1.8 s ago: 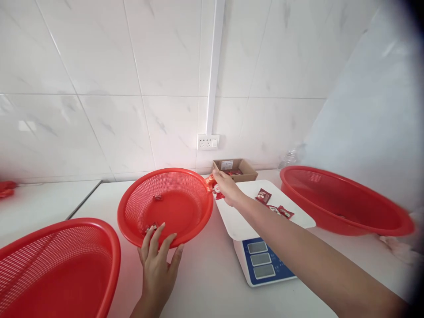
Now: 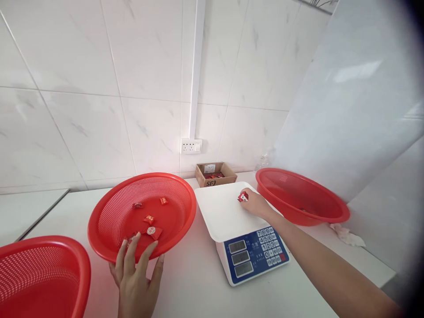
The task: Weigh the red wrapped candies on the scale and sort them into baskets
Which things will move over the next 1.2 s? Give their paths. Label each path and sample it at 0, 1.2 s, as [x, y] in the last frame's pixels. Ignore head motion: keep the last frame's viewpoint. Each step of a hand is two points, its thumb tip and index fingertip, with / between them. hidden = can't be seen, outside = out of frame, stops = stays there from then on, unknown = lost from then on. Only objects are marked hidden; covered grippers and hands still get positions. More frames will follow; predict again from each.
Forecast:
handful of dark red candies: [243, 197] [190, 219]
left hand: [156, 255]/[155, 244] [158, 265]/[165, 254]
right hand: [242, 203]/[240, 196] [186, 198]/[184, 200]

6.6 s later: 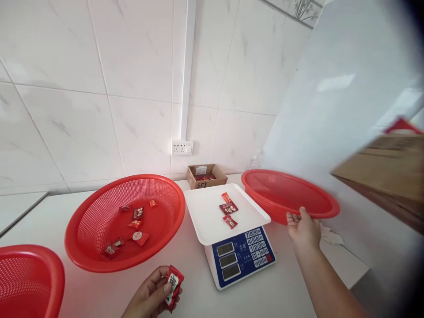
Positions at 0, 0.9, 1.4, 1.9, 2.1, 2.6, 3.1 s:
red candy with white label: [173, 286] hidden hidden [189, 300] [223, 244] [242, 217] [232, 212]
right hand: [299, 204]/[304, 209] [287, 233]/[287, 238] [215, 298]/[206, 278] [196, 304]/[191, 296] [228, 248]/[223, 245] [246, 222]/[239, 215] [233, 217]/[228, 211]

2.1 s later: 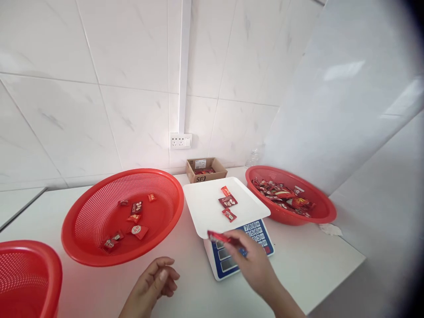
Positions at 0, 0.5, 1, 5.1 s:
red candy with white label: [221, 238] [242, 211] [231, 206] [233, 203]
left hand: [166, 268]/[173, 265] [142, 251]/[153, 255] [132, 249]/[147, 249] unknown
right hand: [226, 242]/[222, 239] [245, 216]/[238, 208] [232, 211]/[227, 205] [295, 195]/[291, 193]

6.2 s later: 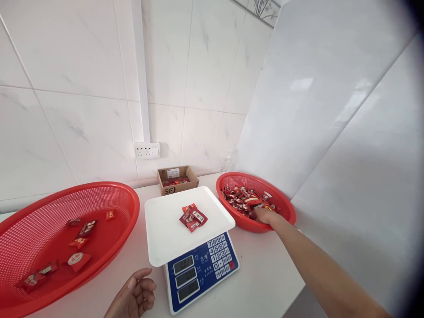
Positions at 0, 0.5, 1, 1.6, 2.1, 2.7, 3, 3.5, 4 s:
dark red candy packet: [187, 216] [187, 216] [187, 216] [187, 216] [187, 216] [187, 216] [186, 219] [187, 223] [184, 227]
small red candy packet: [192, 224] [192, 224] [192, 224] [192, 224] [192, 224] [192, 224] [191, 230] [202, 224] hidden
handful of red and white candies: hidden [256, 209] [220, 200] [207, 211] [212, 208] [195, 197] [187, 200] stops

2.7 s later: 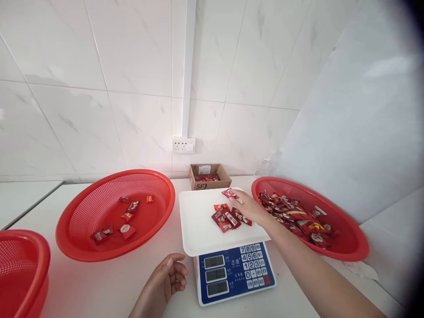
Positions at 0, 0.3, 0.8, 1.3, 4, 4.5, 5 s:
dark red candy packet: [219, 216] [218, 216] [218, 220] [216, 223] [219, 224] stops
small red candy packet: [225, 225] [222, 229] [234, 226] hidden [235, 230] stops
right hand: [229, 198]/[227, 191] [213, 219]/[211, 208] [223, 221]/[220, 204] [215, 225]/[212, 215] [295, 226]/[294, 228] [285, 220]/[280, 218] [285, 217]/[285, 212]

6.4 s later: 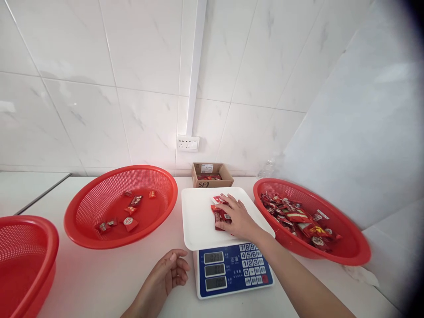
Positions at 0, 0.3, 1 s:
right hand: [215, 224]/[214, 206] [223, 230]/[217, 219] [233, 225]/[230, 208]

